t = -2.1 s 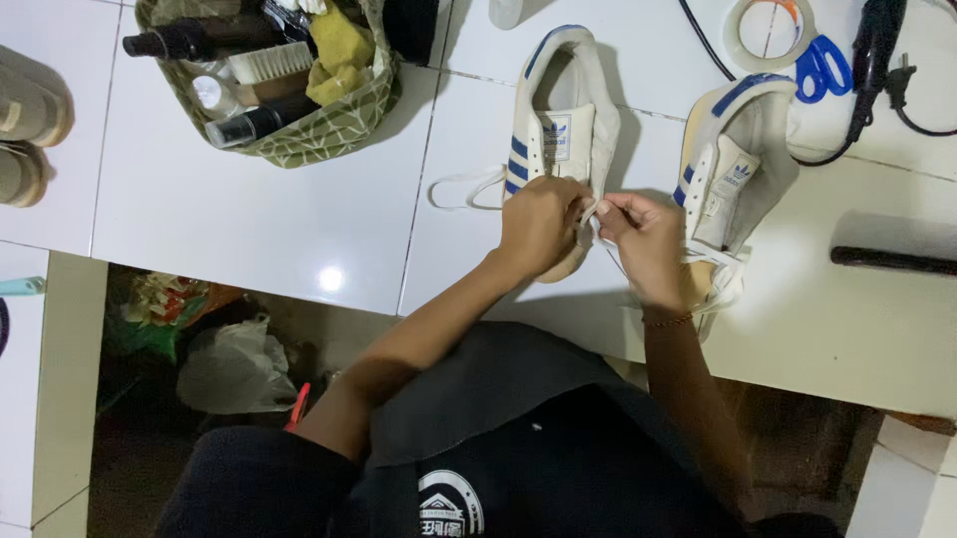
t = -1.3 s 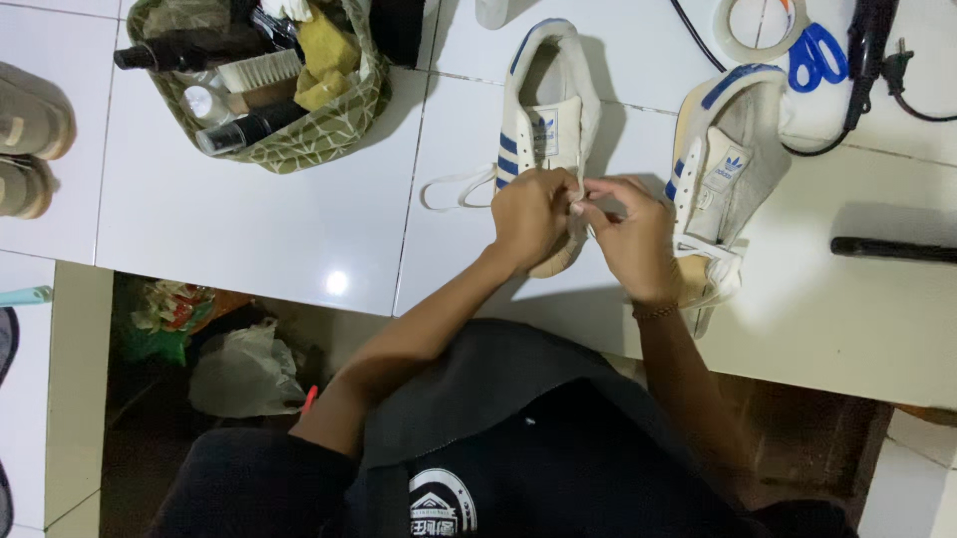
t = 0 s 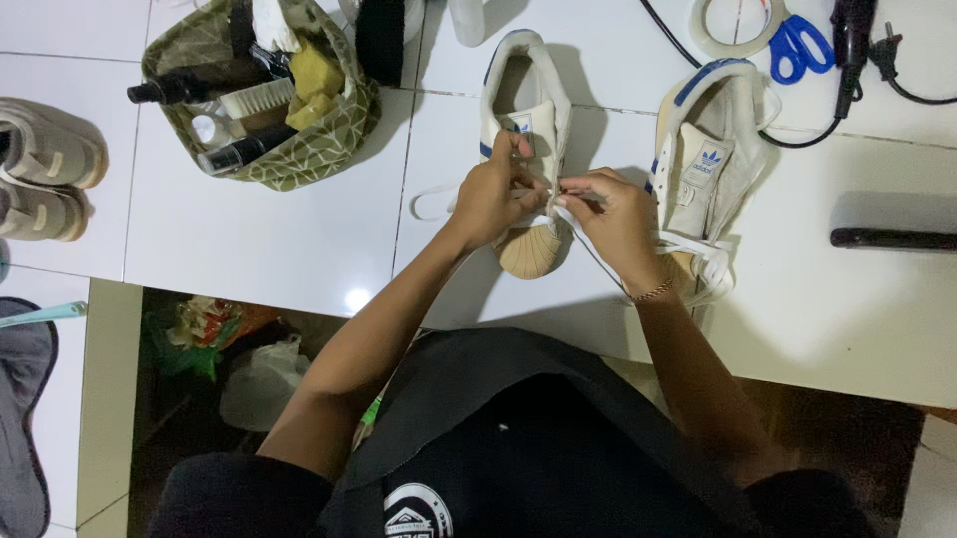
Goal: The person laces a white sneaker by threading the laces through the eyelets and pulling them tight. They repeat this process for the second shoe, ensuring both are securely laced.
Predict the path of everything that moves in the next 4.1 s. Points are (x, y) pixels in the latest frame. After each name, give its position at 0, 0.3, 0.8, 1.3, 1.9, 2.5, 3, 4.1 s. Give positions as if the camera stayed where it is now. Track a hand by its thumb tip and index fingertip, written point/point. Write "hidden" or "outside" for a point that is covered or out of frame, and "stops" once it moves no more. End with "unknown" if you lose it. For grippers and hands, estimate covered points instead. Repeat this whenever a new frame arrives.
white sneaker with blue stripes: (528, 146) (525, 146) (523, 150) (522, 149) (524, 149) (522, 148) (524, 149) (541, 184)
white shoelace: (550, 206) (549, 206) (549, 204) (549, 203) (554, 195) (555, 196) (557, 192) (643, 214)
left hand: (543, 197)/(530, 157) (547, 195)/(530, 162) (541, 201)/(528, 170) (545, 198)/(534, 174) (539, 195)/(545, 178) (542, 191)/(549, 189) (546, 194)/(543, 191) (557, 223)/(550, 224)
right hand: (564, 196)/(560, 183) (558, 193)/(554, 183) (561, 193)/(558, 188) (562, 189)/(562, 186) (568, 188)/(568, 186) (568, 190)/(567, 185) (577, 188)/(579, 194) (785, 187)/(783, 200)

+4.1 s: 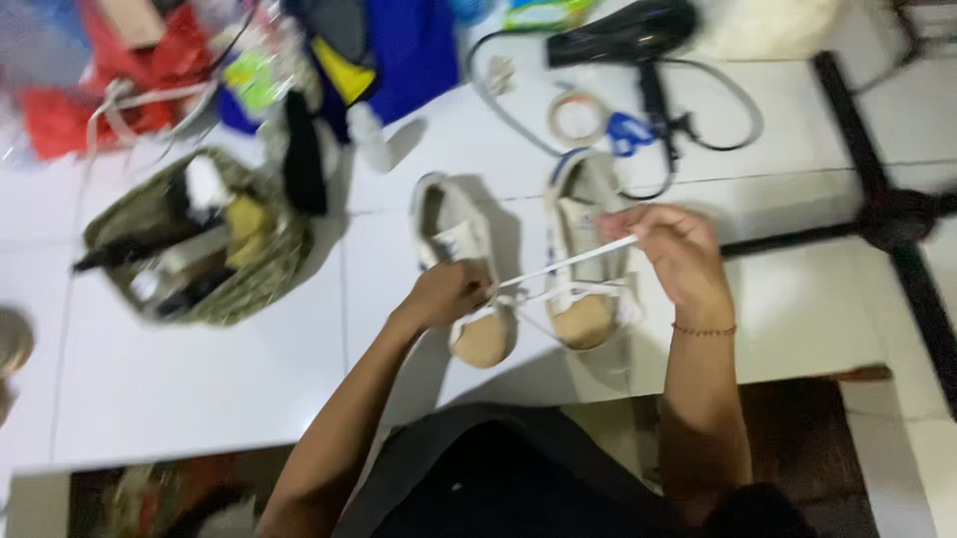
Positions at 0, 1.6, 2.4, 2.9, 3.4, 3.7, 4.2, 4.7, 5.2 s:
white shoelace: (546, 271) (561, 288) (453, 308) (454, 313) (467, 308) (497, 290) stops
left hand: (485, 294)/(480, 297) (436, 270)/(412, 261) (435, 309)/(431, 303) (444, 315)/(442, 313) (441, 334)/(439, 328) (480, 305)/(471, 280) (479, 291)/(478, 281) (482, 283)/(479, 279) (462, 296)/(475, 271)
right hand: (634, 227)/(637, 237) (789, 161)/(776, 171) (462, 308)/(461, 305) (460, 305)/(463, 312) (483, 289)/(476, 279) (511, 277)/(509, 271) (506, 282)/(511, 286) (503, 273)/(510, 281) (510, 277)/(524, 275)

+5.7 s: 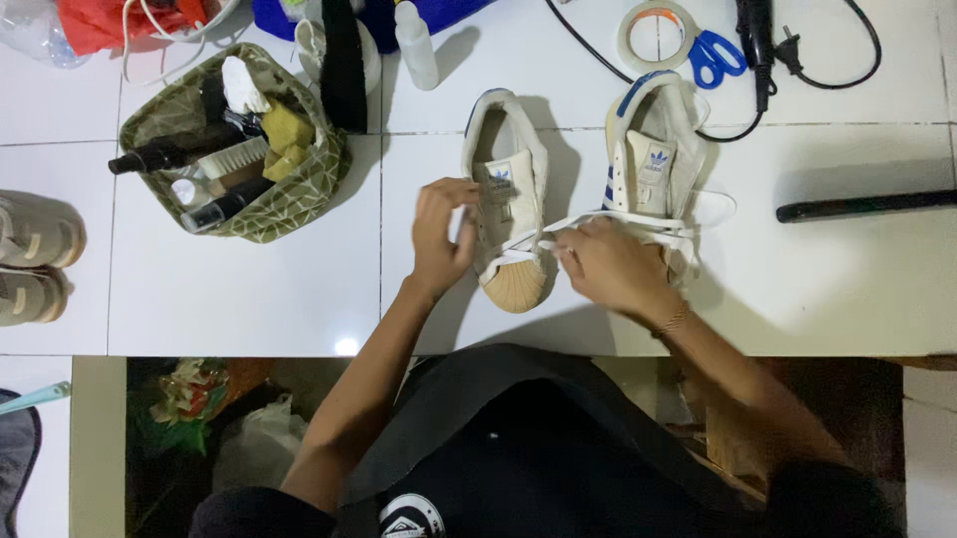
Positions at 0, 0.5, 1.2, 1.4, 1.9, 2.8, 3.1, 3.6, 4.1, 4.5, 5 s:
white sneaker with blue stripes: (505, 197) (529, 211) (529, 211) (529, 211) (529, 211) (529, 211) (529, 211) (529, 211) (529, 211) (512, 197) (515, 200)
white shoelace: (535, 242) (561, 240) (779, 195) (807, 197) (828, 214) (913, 214) (850, 247) (697, 218) (591, 223) (513, 242) (495, 252)
left hand: (467, 211)/(482, 198) (446, 205)/(462, 200) (449, 221)/(461, 210) (448, 220)/(462, 212) (449, 223)/(461, 210) (460, 190)/(463, 182) (761, 170)/(809, 65) (706, 166)/(727, 128) (583, 152)/(592, 134) (504, 233)/(485, 240) (476, 241)/(481, 240)
right hand: (564, 257)/(564, 253) (616, 242)/(620, 243) outside outside unknown

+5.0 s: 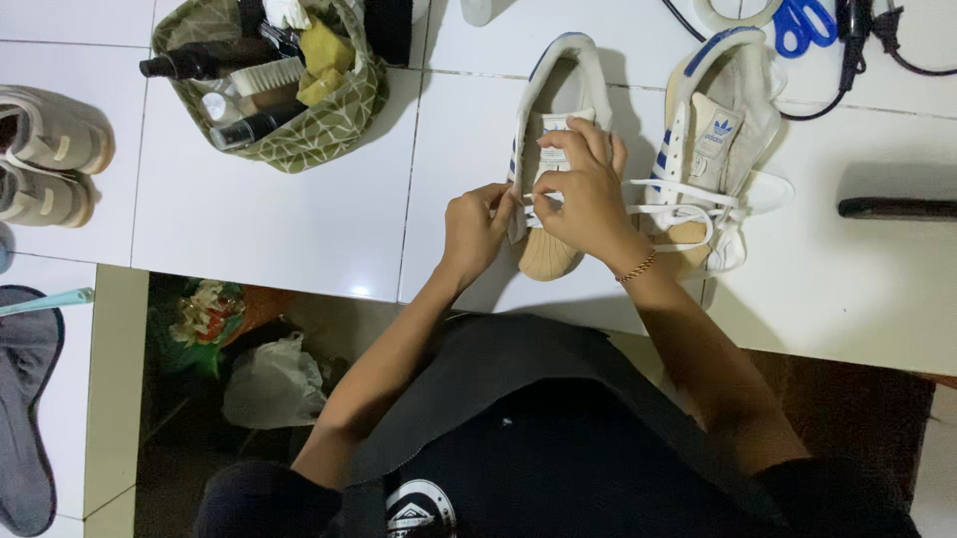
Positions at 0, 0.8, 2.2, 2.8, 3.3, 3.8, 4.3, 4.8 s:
white sneaker with blue stripes: (559, 154) (563, 152) (560, 155) (562, 156) (559, 156) (559, 155) (538, 170) (544, 168)
white shoelace: (529, 208) (527, 210) (525, 205) (526, 207) (483, 196) (481, 193) (463, 194) (454, 187)
left hand: (511, 193)/(516, 194) (505, 200)/(514, 191) (485, 207)/(500, 208) (504, 197)/(504, 195) (347, 184)/(342, 182) (354, 172)/(354, 173) (307, 153)/(308, 156) (304, 135)/(309, 140)
right hand: (541, 198)/(545, 200) (535, 199)/(536, 202) (524, 225)/(522, 187) (524, 224)/(525, 188) (551, 195)/(550, 191) (543, 202)/(548, 203) (705, 318)/(697, 316) (492, 241)/(491, 167)

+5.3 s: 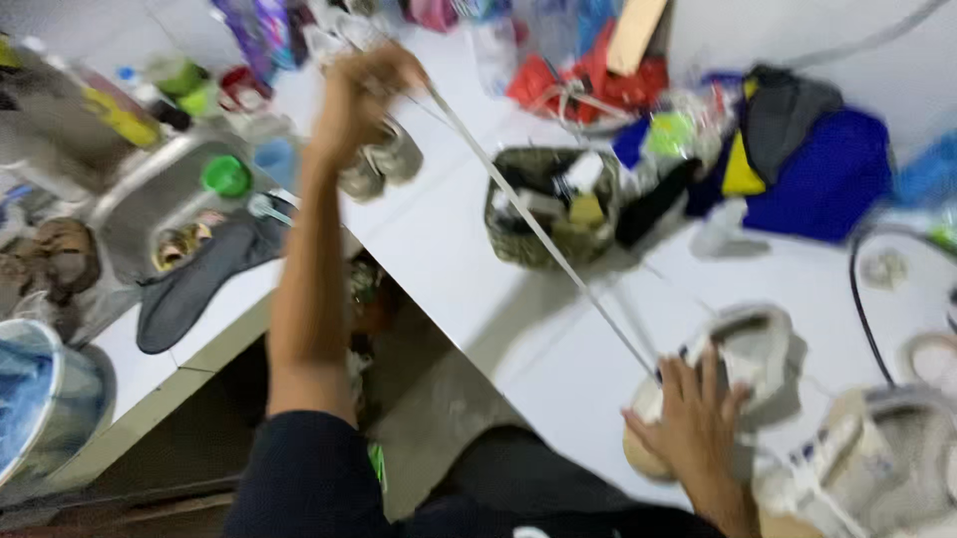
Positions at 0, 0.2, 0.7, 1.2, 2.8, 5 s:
white shoelace: (576, 279) (583, 293) (689, 403) (682, 411) (646, 347) (683, 371)
left hand: (385, 96)/(418, 83) (439, 105)/(426, 104) (582, 233)/(593, 228) (660, 383)/(653, 375) (514, 134)/(541, 137) (604, 152)/(585, 142)
right hand: (626, 414)/(666, 361) (629, 406)/(673, 344) (738, 435)/(737, 426) (722, 435)/(728, 437) (745, 441)/(763, 429) (759, 433)/(761, 432)

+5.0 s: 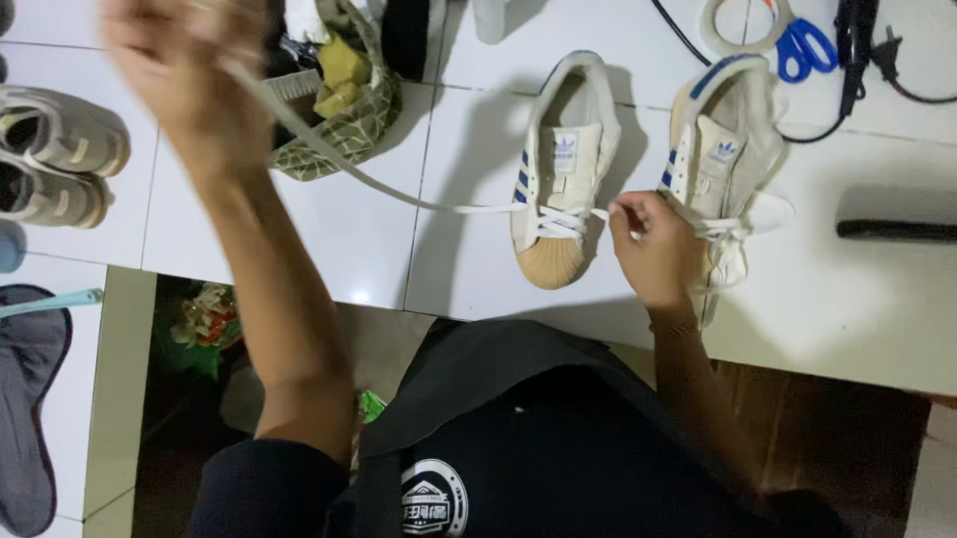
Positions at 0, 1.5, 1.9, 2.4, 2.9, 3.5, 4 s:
white shoelace: (516, 209) (591, 224) stops
left hand: outside (584, 200)/(587, 201) (588, 200)/(591, 191) (586, 199)/(587, 199) (590, 203)/(590, 202) (589, 197)/(588, 196) (585, 196)/(584, 201)

